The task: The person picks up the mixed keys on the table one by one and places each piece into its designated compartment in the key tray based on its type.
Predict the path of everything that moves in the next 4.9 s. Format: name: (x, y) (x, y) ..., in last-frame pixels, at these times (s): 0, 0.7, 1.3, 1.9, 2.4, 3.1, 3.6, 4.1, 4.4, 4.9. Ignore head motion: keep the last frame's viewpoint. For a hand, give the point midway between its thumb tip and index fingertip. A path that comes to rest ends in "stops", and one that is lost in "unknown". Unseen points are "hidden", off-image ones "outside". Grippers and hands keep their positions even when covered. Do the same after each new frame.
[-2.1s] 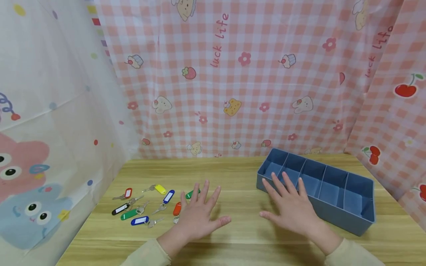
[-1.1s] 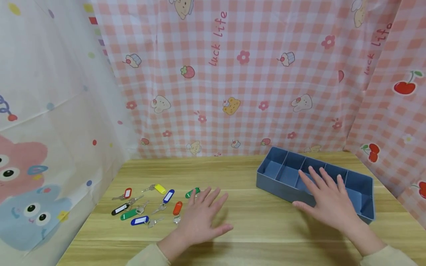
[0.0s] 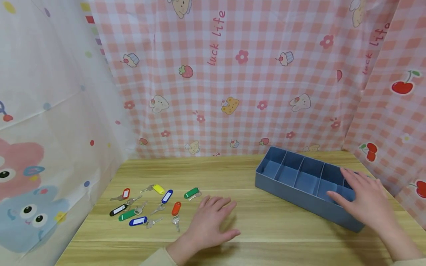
blue five-compartment tray: (313, 188) (313, 188) (313, 188) (313, 188) (313, 188) (313, 188) (313, 188) (304, 189) (297, 191) (285, 192)
left hand: (236, 212) (224, 208) (205, 201) (192, 199) (180, 196) (166, 195) (159, 193) (155, 193) (151, 194) (142, 193)
right hand: (326, 179) (343, 177) (355, 175) (365, 177) (366, 182) (363, 187) (360, 188) (349, 186) (341, 186) (327, 185)

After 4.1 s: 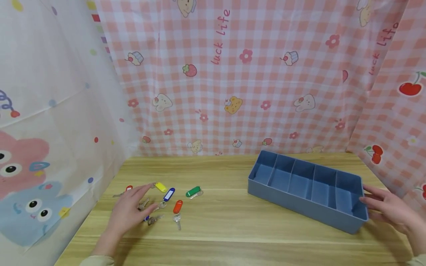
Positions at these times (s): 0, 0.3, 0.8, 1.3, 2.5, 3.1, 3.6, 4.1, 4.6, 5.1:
blue five-compartment tray: (307, 191) (300, 192) (287, 193) (275, 194) (260, 197) (257, 198) (254, 198) stops
left hand: (157, 191) (154, 192) (145, 191) (138, 191) (131, 195) (131, 199) (132, 201) (133, 201) (133, 201) (129, 199)
right hand: (353, 188) (345, 188) (330, 186) (317, 185) (301, 184) (297, 184) (294, 183) stops

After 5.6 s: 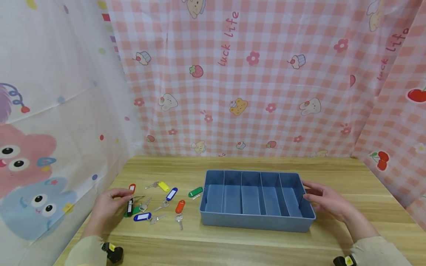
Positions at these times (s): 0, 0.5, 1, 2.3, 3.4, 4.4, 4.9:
key with black tag: (130, 205) (137, 197) (145, 191) (177, 184) (214, 183) (246, 185) (260, 188)
left hand: (135, 192) (138, 187) (146, 181) (177, 174) (214, 172) (246, 174) (261, 176)

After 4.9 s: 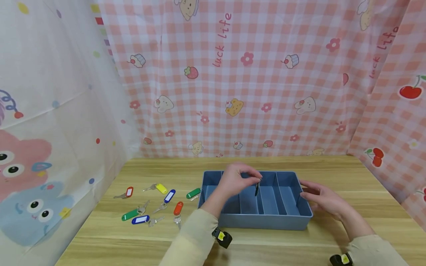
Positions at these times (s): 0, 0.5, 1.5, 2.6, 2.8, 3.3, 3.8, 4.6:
key with black tag: (257, 188) (271, 187) (285, 181) (284, 187) (284, 193) stops
left hand: (257, 176) (271, 176) (286, 170) (287, 170) (288, 168) (290, 168) (289, 174) (272, 177)

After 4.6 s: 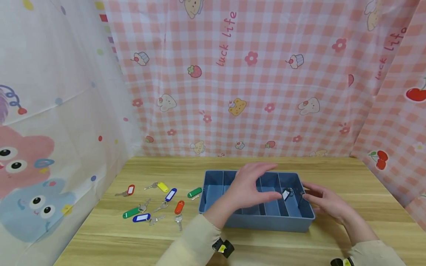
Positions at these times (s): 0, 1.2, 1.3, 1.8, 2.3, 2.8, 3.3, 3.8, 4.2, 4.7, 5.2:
left hand: (275, 178) (223, 173) (219, 174) (204, 176) (184, 178) (163, 180) (149, 182) (143, 191) (144, 198) (144, 201) (144, 204)

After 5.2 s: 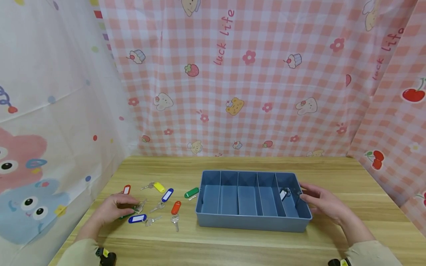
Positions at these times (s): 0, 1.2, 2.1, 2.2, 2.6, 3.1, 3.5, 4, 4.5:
key with green tag: (134, 210) (133, 211) (135, 201) (136, 200) (141, 197) (150, 193) (159, 190) (173, 189) (189, 187)
left hand: (140, 204) (138, 201) (140, 191) (141, 190) (146, 186) (155, 182) (163, 179) (177, 177) (192, 175)

